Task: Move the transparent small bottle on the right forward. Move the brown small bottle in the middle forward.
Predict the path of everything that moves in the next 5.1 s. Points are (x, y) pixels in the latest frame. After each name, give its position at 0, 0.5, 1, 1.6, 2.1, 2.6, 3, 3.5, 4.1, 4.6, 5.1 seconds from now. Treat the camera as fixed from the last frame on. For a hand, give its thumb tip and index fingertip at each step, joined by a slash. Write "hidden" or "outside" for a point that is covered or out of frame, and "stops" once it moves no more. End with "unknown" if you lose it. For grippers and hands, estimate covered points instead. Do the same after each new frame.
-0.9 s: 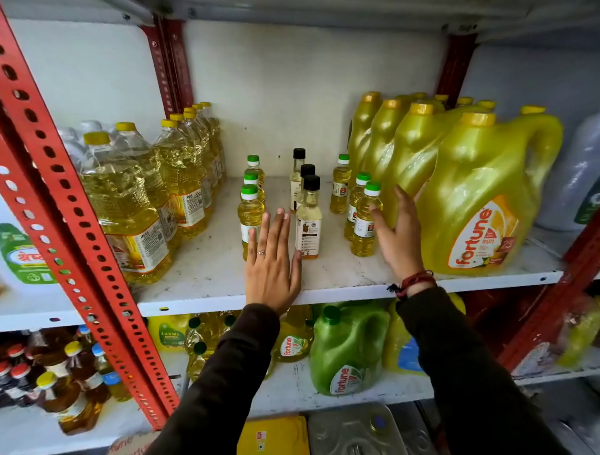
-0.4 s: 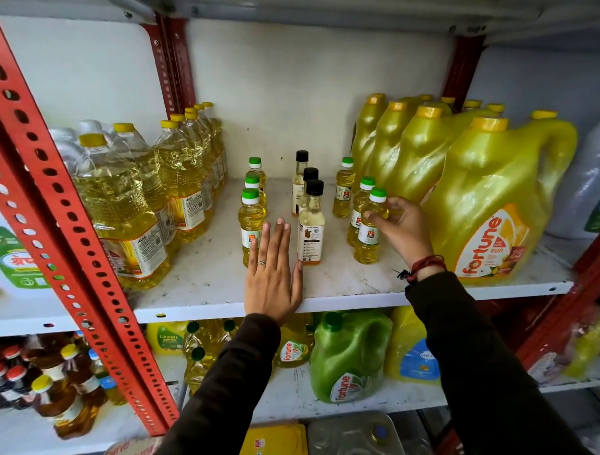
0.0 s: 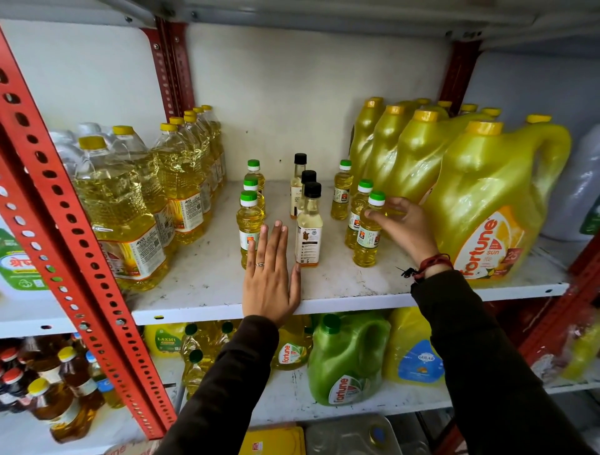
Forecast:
small clear oil bottle with green cap: (369, 232) (368, 232) (385, 247) (392, 256) stops
small brownish bottle with black cap: (308, 228) (308, 228) (308, 228) (308, 228) (308, 228) (308, 228) (310, 230) (313, 237) (321, 255) (320, 258) (289, 258)
left hand: (296, 261)/(279, 227) (296, 261)/(278, 227) (295, 260)/(275, 226) (295, 261)/(275, 226) (294, 261)/(274, 226) (294, 261)/(274, 226) (294, 261)/(274, 227) (292, 261)/(274, 226) (292, 260)/(272, 225) (293, 261)/(274, 227) (226, 257)/(205, 221)
right hand: (364, 210)/(381, 200) (359, 221)/(378, 208) (379, 237)/(394, 222) (385, 244)/(402, 228) (356, 197)/(383, 167) (306, 214)/(314, 207) (300, 213)/(320, 201) (308, 219)/(313, 214) (316, 236)/(321, 228) (313, 237)/(322, 228) (270, 215)/(291, 177)

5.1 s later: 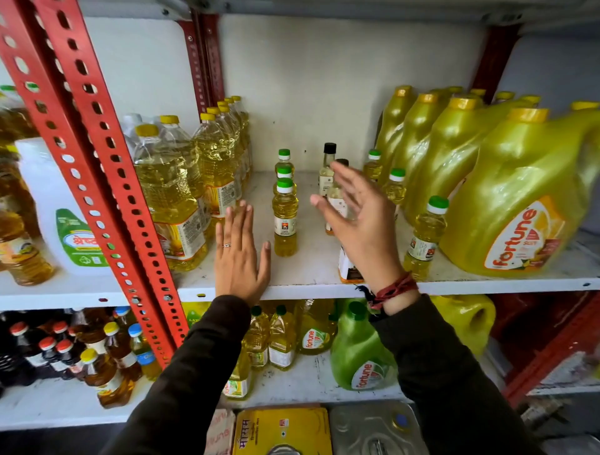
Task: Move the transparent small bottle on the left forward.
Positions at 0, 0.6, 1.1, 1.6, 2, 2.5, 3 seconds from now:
small clear oil bottle with green cap: (285, 219) (284, 220) (284, 220) (281, 229) (281, 242) stops
left hand: (264, 240)/(244, 206) (251, 250)/(236, 216) (250, 251)/(235, 216) (250, 250)/(235, 216) (251, 251)/(236, 216) (251, 251)/(235, 216) (248, 226)/(227, 193)
right hand: (313, 199)/(332, 163) (270, 213)/(288, 198) (274, 209)/(284, 197) (269, 217)/(283, 203) (269, 229)/(282, 213) (268, 230)/(284, 214) (293, 190)/(302, 181)

